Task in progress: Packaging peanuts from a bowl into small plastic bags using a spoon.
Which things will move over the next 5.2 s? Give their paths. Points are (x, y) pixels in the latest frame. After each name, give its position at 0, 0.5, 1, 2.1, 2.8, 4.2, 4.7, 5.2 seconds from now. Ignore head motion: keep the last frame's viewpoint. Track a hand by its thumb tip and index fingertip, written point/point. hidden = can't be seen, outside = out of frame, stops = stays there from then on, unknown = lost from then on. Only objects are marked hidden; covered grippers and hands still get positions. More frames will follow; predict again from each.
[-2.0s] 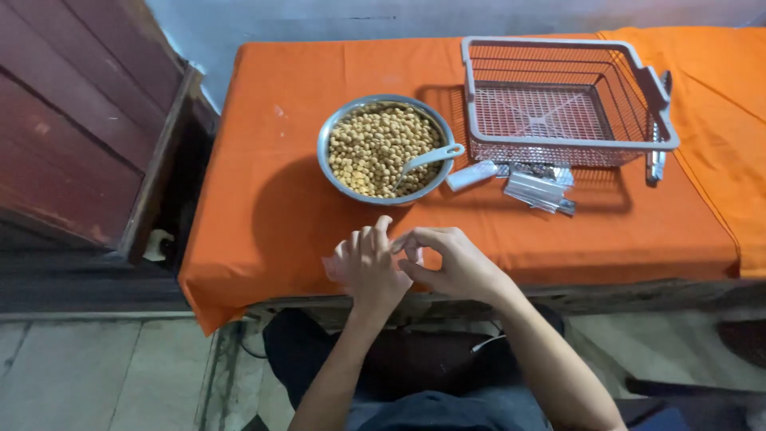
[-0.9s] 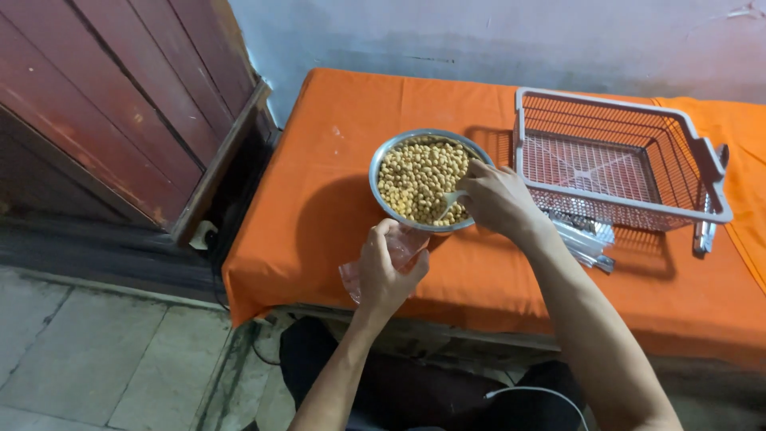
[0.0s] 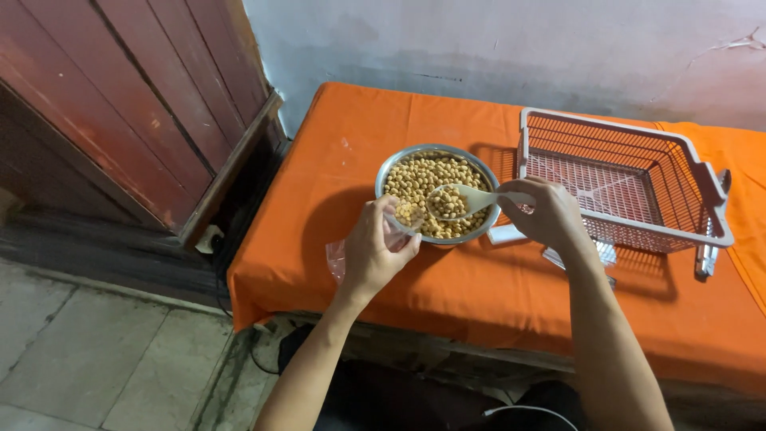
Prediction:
white plastic spoon: (481, 199) (492, 183) (484, 193) (485, 194) (477, 200) (477, 200) (469, 204) (474, 194)
small clear plastic bag: (377, 238) (384, 212) (397, 227) (385, 217) (402, 220) (394, 233) (392, 227) (389, 221)
left hand: (422, 239)/(395, 201) (420, 220)/(411, 180) (411, 183)/(411, 182) (409, 183)/(409, 187) (422, 197)/(424, 197) (413, 242)/(404, 191) (420, 237)/(398, 192) (423, 230)/(396, 181)
right hand: (499, 201)/(497, 190) (514, 187)/(511, 177) (498, 196)/(498, 186) (497, 200)/(500, 189) (445, 224)/(431, 211) (419, 238)/(417, 208) (473, 207)/(479, 191) (485, 202)/(480, 188)

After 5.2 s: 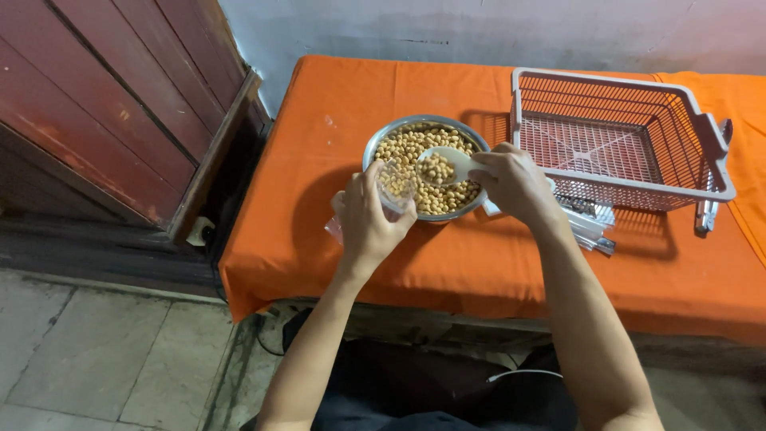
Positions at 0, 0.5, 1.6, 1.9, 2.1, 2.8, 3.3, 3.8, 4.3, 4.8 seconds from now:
white plastic spoon: (464, 166) (459, 155) (455, 147) (478, 155) (476, 155) (470, 172) (473, 170) (467, 156) (438, 162) (422, 161)
small clear plastic bag: (377, 202) (362, 203) (398, 184) (388, 179) (388, 192) (379, 214) stops
left hand: (412, 208)/(381, 159) (431, 188)/(403, 145) (434, 175)/(400, 150) (412, 153)/(388, 136) (414, 176)/(385, 152) (373, 201)/(363, 169) (367, 189)/(355, 164) (383, 178)/(381, 171) (375, 185)/(367, 146) (371, 178)/(357, 151)
right hand: (477, 173)/(471, 159) (473, 163)/(468, 146) (463, 159)/(464, 145) (480, 166)/(483, 148) (480, 162)/(480, 148) (474, 176)/(478, 164) (479, 176)/(484, 166) (474, 163)/(479, 150) (442, 165)/(445, 156) (427, 170)/(431, 159)

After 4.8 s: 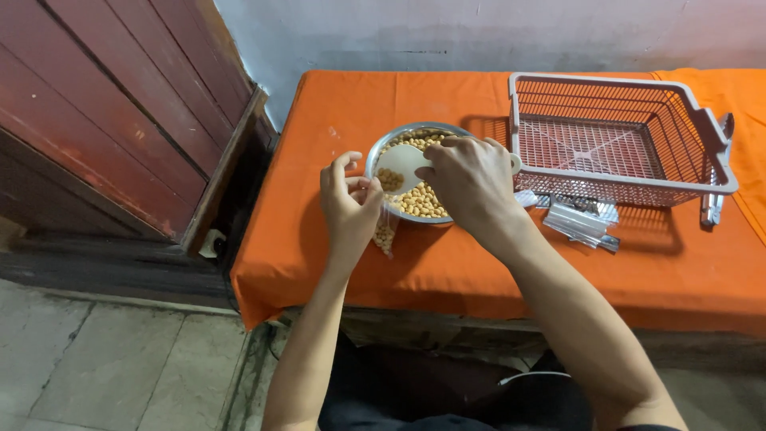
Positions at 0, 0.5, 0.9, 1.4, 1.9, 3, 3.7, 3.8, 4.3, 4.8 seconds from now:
white plastic spoon: (419, 165) (411, 165) (407, 163) (442, 182) (465, 169) (429, 164) (453, 153) (458, 166) (459, 165) (452, 152)
left hand: (372, 184)/(358, 158) (366, 183)/(355, 159) (369, 182)/(356, 161) (359, 188)/(360, 174) (364, 184)/(365, 174) (361, 186)/(353, 167) (361, 184)/(352, 167) (362, 184)/(353, 166) (364, 183)/(357, 166) (367, 181)/(359, 166)
right hand: (425, 174)/(429, 163) (418, 174)/(422, 166) (416, 165)/(423, 169) (447, 188)/(452, 184) (469, 174)/(474, 164) (429, 174)/(434, 161) (454, 164)/(462, 149) (463, 175)/(467, 162) (459, 174)/(466, 166) (457, 163)/(462, 148)

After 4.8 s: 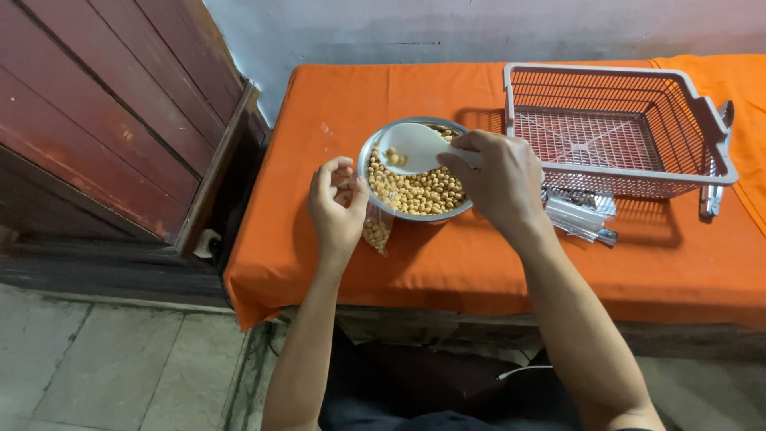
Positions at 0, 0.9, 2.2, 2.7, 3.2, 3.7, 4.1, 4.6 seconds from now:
white plastic spoon: (443, 150) (436, 138) (430, 158) (416, 163) (458, 167) (462, 160) (428, 166) (448, 153)
right hand: (448, 161)/(453, 145) (444, 155)/(449, 140) (429, 170)/(435, 155) (419, 173)/(423, 162) (462, 175)/(466, 166) (465, 168)/(473, 161) (430, 178)/(435, 164) (449, 164)/(458, 153)

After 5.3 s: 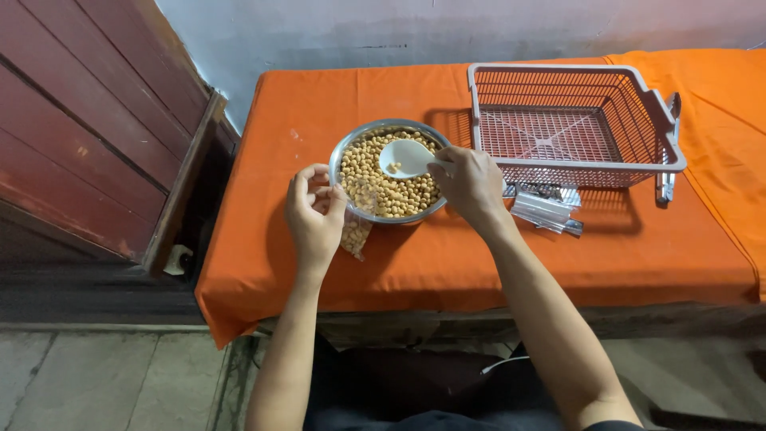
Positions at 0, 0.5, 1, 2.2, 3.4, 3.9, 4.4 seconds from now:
white plastic spoon: (429, 159) (393, 165) (417, 170) (421, 195) (421, 195) (414, 184) (420, 180)
small clear plastic bag: (357, 225) (356, 224) (352, 224) (358, 233) (389, 237) stops
left hand: (334, 188)/(324, 171) (333, 190)/(323, 169) (325, 190)/(316, 173) (383, 264)/(371, 240) (400, 263)/(389, 238) (399, 258)/(388, 232) (402, 263)/(373, 227)
right hand: (433, 170)/(435, 159) (398, 175)/(399, 165) (421, 182)/(424, 172) (359, 193)/(354, 195) (400, 257)/(406, 242) (427, 189)/(431, 171) (431, 193)/(428, 166)

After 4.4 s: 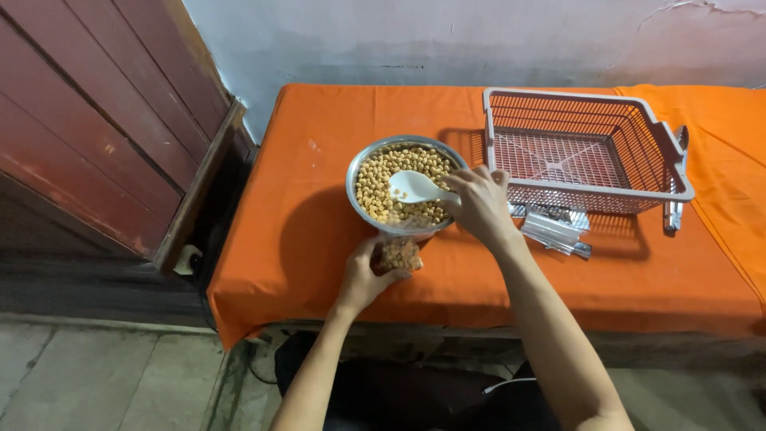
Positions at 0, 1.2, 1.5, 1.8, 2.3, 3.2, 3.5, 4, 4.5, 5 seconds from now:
small clear plastic bag: (401, 248) (408, 249) (408, 253) (406, 257) (410, 269) (404, 256) stops
left hand: (414, 272)/(387, 236) (392, 231)/(398, 217) (406, 243)/(401, 221) (400, 251)/(395, 241) (392, 251)/(391, 247) (391, 244)/(385, 231) (397, 262)/(397, 247) (396, 252)/(405, 243) (412, 261)/(392, 234) (416, 280)/(399, 242)
right hand: (445, 206)/(443, 181) (433, 229)/(420, 222) (419, 237)/(410, 226) (429, 232)/(430, 220) (430, 250)/(426, 235) (407, 257)/(413, 248) (424, 247)/(429, 242) (420, 246)/(425, 236) (410, 264)/(408, 250) (418, 236)/(411, 236)

